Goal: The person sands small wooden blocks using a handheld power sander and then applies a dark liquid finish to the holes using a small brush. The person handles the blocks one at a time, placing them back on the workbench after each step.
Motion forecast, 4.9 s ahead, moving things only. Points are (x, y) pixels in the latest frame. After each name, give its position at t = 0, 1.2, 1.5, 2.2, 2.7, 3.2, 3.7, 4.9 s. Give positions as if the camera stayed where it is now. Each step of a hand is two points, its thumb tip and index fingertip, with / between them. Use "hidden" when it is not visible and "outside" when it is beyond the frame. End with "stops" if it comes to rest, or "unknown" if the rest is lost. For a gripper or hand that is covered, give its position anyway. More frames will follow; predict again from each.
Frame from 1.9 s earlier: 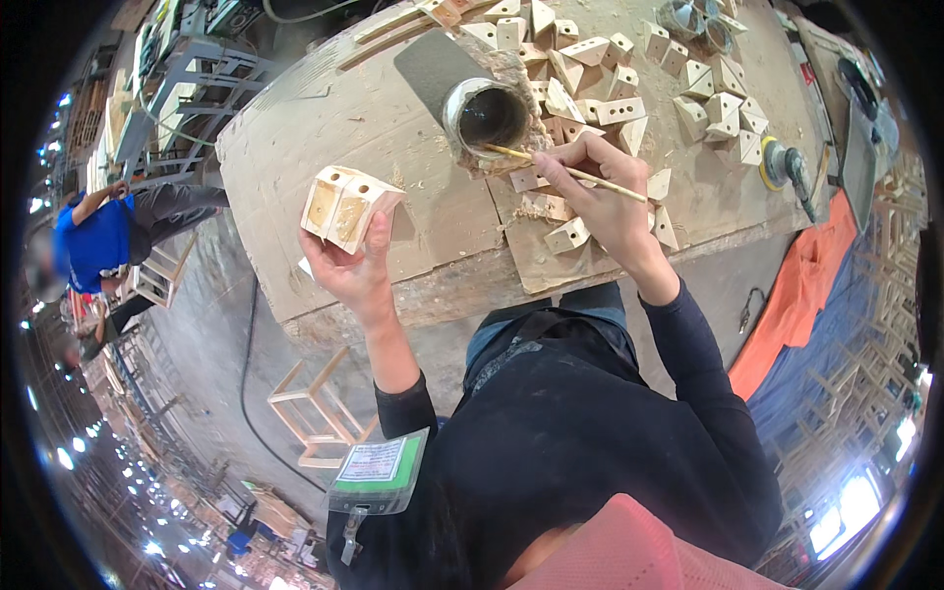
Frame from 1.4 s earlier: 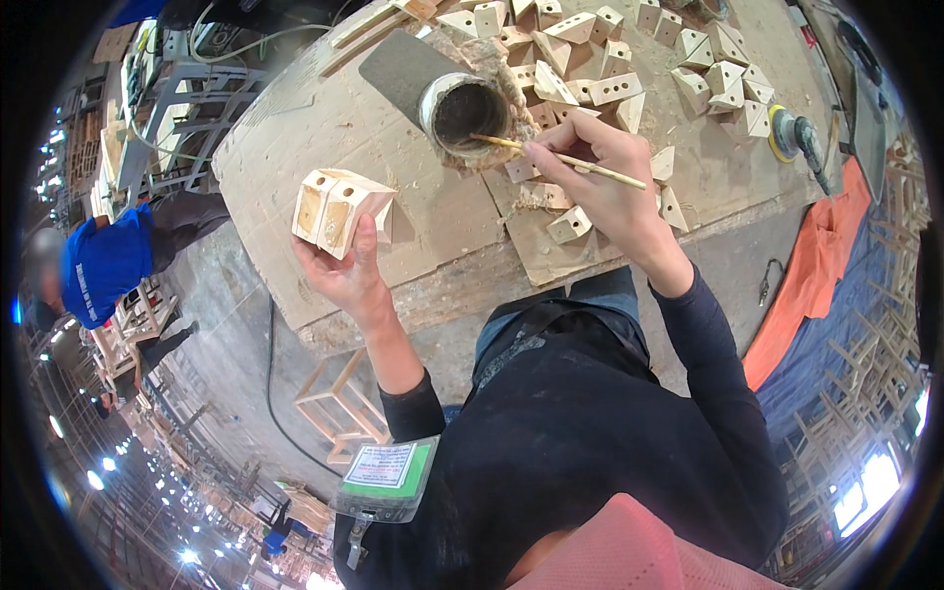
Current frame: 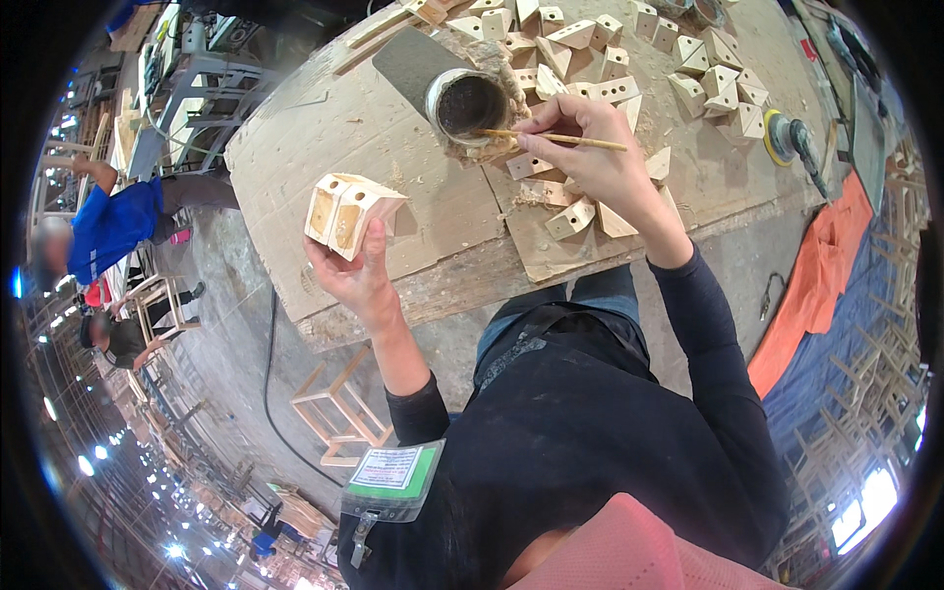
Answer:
pair of wooden corner blocks: (352, 214) (386, 181) (394, 181) (389, 187) (380, 189) (323, 165) (354, 35) (360, 40)
thin wooden brush: (553, 137) (566, 119) (547, 170) (554, 170) (554, 165) (584, 181) (752, 186) (687, 102)
left hand: (372, 220)/(323, 207) (422, 214)/(343, 192) (440, 211)/(346, 192) (444, 217)/(344, 196) (435, 216)/(336, 199) (372, 182)/(298, 180) (377, 24)/(334, 42) (458, 229)/(443, 216)
right hand: (529, 138)/(540, 134) (584, 117)/(588, 129) (560, 169)/(577, 180) (568, 183)/(586, 180) (569, 177)/(588, 174) (582, 194)/(583, 215) (755, 206)/(763, 209) (715, 111)/(693, 106)

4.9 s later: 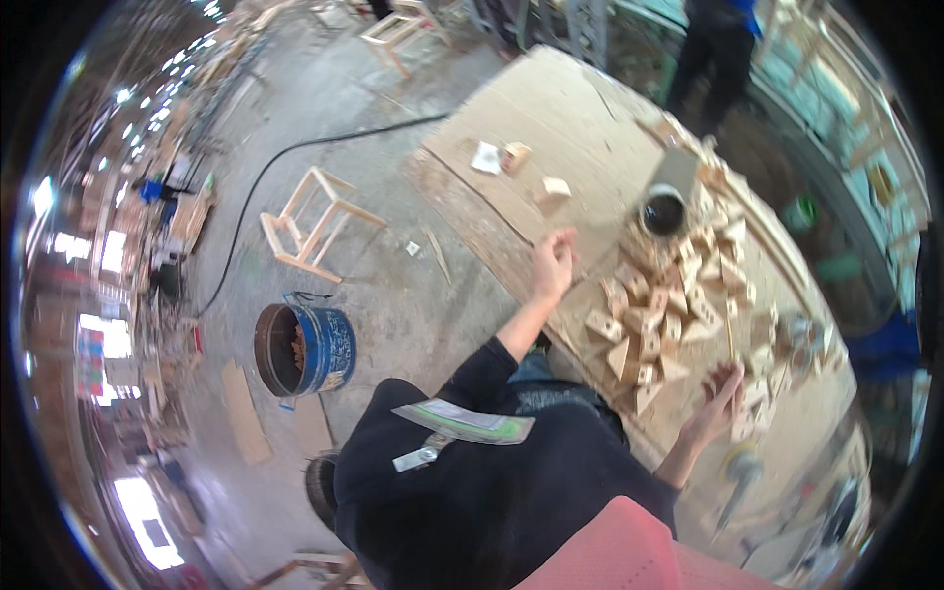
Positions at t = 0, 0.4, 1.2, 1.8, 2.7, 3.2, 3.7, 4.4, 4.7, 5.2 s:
thin wooden brush: (732, 354) (718, 398) (698, 426) (720, 370) (715, 364) (715, 358) (750, 357) (777, 396) (777, 398) (782, 347)
round finish cup with flat base plate: (662, 211) (662, 211) (661, 217) (658, 236) (642, 275) (666, 322) (655, 306) (480, 131) (487, 91) (482, 120)
left hand: (567, 246)/(573, 231) (542, 242)/(542, 231) (664, 167)/(656, 161) (640, 196)/(665, 203) (657, 238)/(682, 255) (673, 276)/(700, 295) (659, 259)/(682, 274) (462, 116)/(470, 116) (482, 73)/(478, 80) (486, 105)/(483, 111)
right hand: (738, 373)/(731, 361) (720, 357)/(709, 347) (706, 432)/(710, 412) (725, 385)/(722, 362) (752, 376)/(724, 363) (745, 361)/(718, 350) (771, 382)/(757, 361) (786, 406)/(780, 394) (784, 403)/(777, 396) (791, 365)/(784, 360)

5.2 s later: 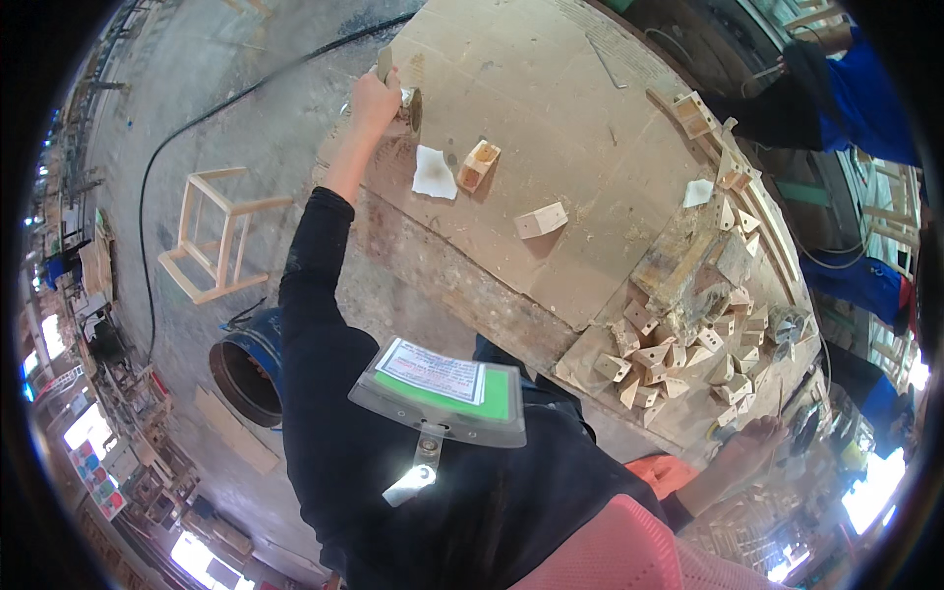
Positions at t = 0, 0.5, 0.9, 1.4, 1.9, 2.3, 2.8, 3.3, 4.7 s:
round finish cup with flat base plate: (404, 105) (390, 100) (339, 107) (332, 123) (363, 106) (364, 96) (367, 127) (456, 52) (448, 97)
left hand: (400, 69)/(394, 74) (371, 66)/(373, 65) (323, 89)/(349, 75) (324, 93)/(349, 81) (335, 94)/(333, 85) (331, 78)/(325, 73) (343, 118)/(339, 106) (445, 40)/(441, 29) (453, 67)/(510, 76)
right hand: (782, 432)/(778, 420) (787, 422)/(784, 410) (786, 422)/(783, 410) (776, 433)/(773, 419) (765, 454)/(762, 439) (772, 446)/(768, 432) (773, 432)/(770, 419) (767, 455)/(764, 442) (739, 473)/(739, 460)

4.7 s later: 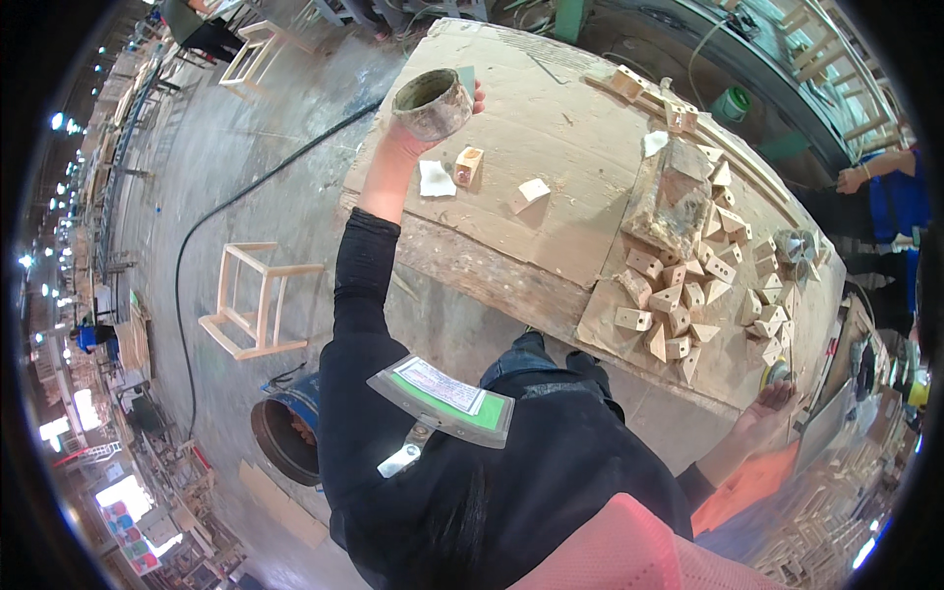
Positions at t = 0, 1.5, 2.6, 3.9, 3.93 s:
thin wooden brush: hidden hidden (793, 406) (796, 436) (792, 438)
round finish cup with flat base plate: (432, 105) (487, 58) (563, 34) (650, 172) (650, 172)
left hand: (429, 78)/(467, 79) (479, 35)/(469, 35) (558, 6)/(591, 10) (613, 95)/(612, 77) (599, 106)/(599, 90)
right hand: (798, 396)/(793, 383) (796, 428)/(789, 421) stops

